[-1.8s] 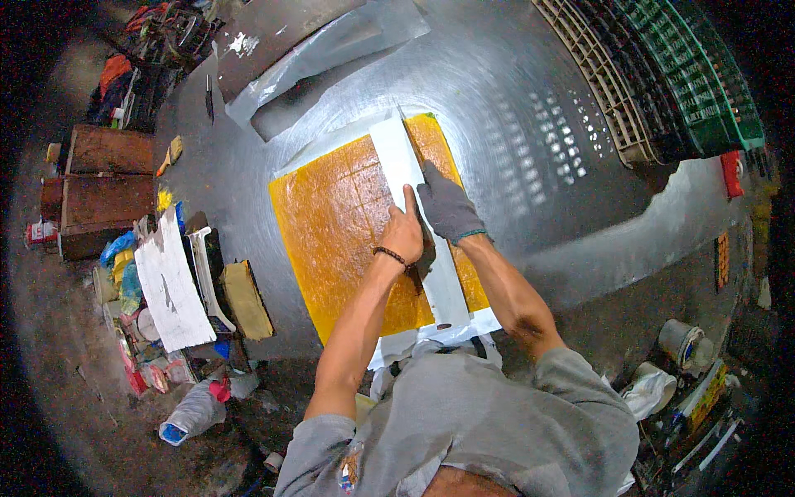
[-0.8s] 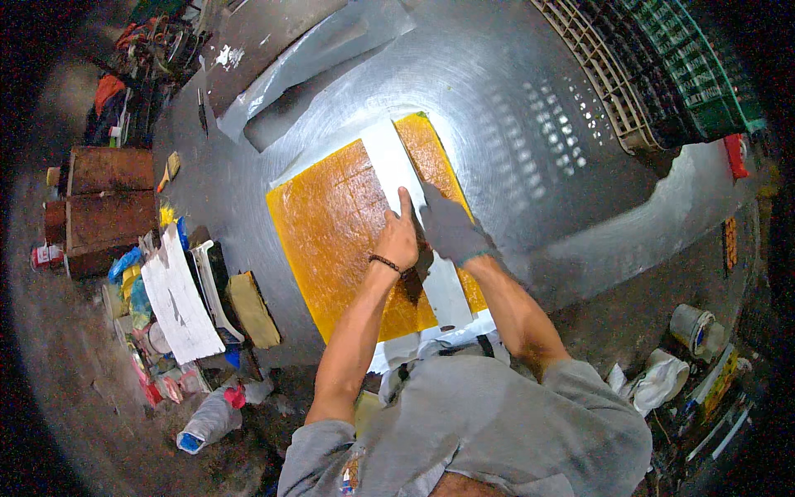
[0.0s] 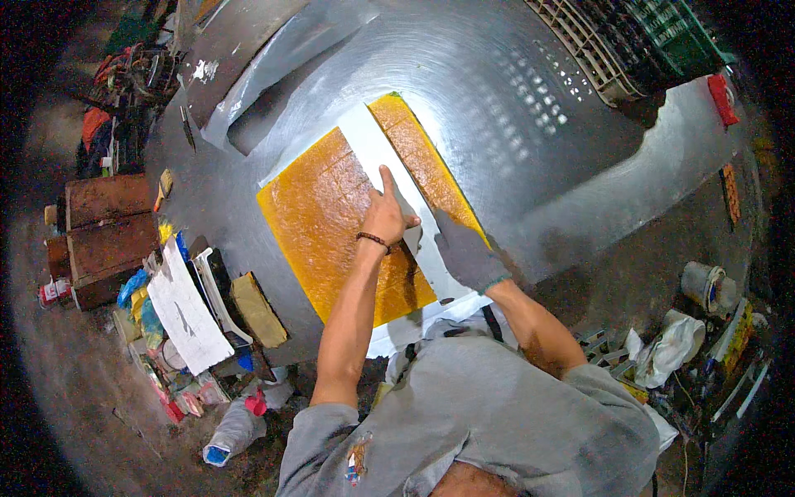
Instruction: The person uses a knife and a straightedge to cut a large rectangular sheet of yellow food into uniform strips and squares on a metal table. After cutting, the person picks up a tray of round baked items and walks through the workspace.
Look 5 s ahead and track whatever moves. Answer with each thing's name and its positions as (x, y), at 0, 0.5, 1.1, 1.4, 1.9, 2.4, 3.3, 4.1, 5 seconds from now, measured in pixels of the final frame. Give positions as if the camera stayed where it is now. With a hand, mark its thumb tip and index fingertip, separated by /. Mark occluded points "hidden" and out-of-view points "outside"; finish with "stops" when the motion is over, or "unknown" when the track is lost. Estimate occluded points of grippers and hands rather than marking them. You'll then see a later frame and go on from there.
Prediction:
long white straightedge: (404, 207) (404, 216) (403, 205) (404, 202) (402, 202) (399, 201) (389, 197) (257, 295) hidden
long thin knife: (424, 198) (437, 219) (455, 260) (462, 267) (478, 299) (463, 279) (478, 292) (285, 289) hidden
left hand: (415, 222)/(380, 168) (411, 219)/(373, 164) (406, 217)/(369, 164) (407, 213)/(371, 160) (407, 210)/(370, 158) (402, 209)/(367, 157) (380, 189)/(356, 160) (277, 305)/(255, 295) (563, 305)/(575, 293)
right hand: (438, 233)/(437, 209) (446, 253)/(446, 231) (466, 295)/(465, 272) (472, 304)/(472, 279) (484, 334)/(486, 307) (472, 313)/(471, 288) (469, 344)/(483, 320) (301, 314)/(297, 289) (660, 368)/(662, 346)

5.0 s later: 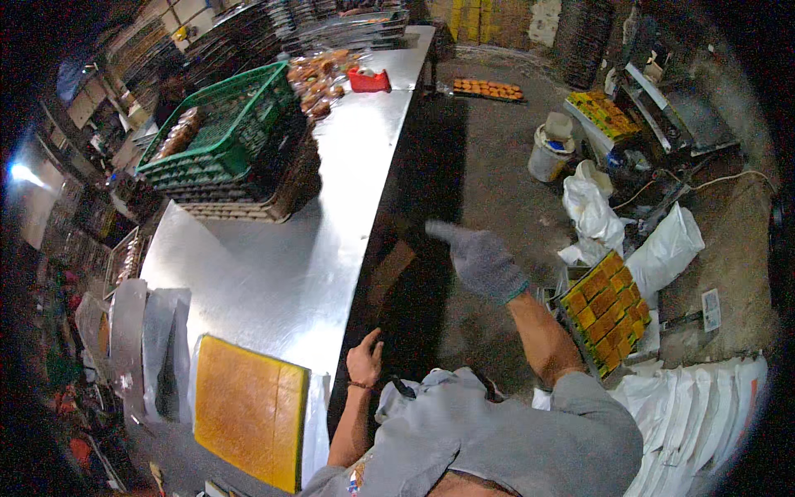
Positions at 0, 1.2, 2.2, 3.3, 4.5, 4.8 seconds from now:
left hand: (381, 344)/(377, 329) (454, 172)/(448, 174) (506, 81)/(504, 80) (530, 41)/(527, 41) (449, 33)/(444, 36) (444, 44)/(441, 48)
right hand: (454, 273)/(432, 266) (541, 209)/(540, 210) (550, 124)/(552, 130) (564, 80)/(566, 83) (478, 36)/(475, 38) (441, 28)/(439, 32)

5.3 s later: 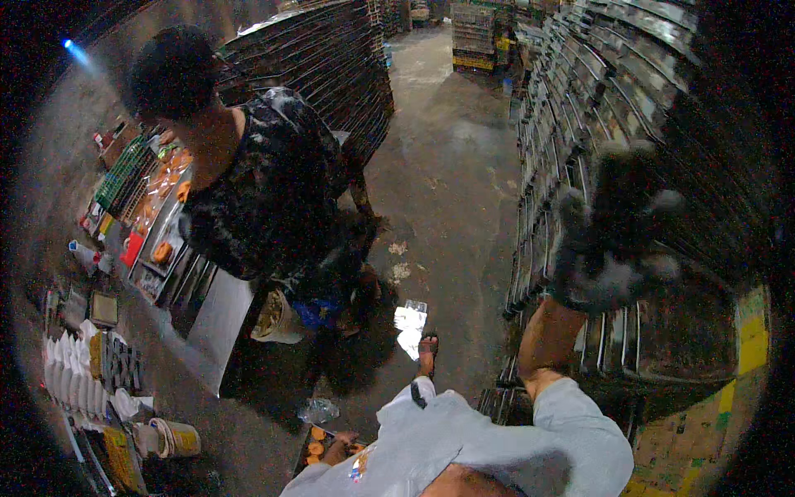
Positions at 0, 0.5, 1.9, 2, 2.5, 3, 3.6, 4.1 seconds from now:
left hand: (366, 429)/(364, 430) (416, 226)/(413, 223) (454, 60)/(453, 58) (454, 54)/(452, 52) (437, 38)/(436, 33) (422, 27)/(420, 25) (391, 29)/(389, 28) (356, 41)/(354, 41)
right hand: (530, 362)/(602, 233) (563, 85)/(579, 42) (451, 53)/(452, 56) (451, 50)/(451, 53) (436, 30)/(436, 32) (420, 29)/(420, 30) (377, 28)/(373, 29) (373, 38)/(373, 40)

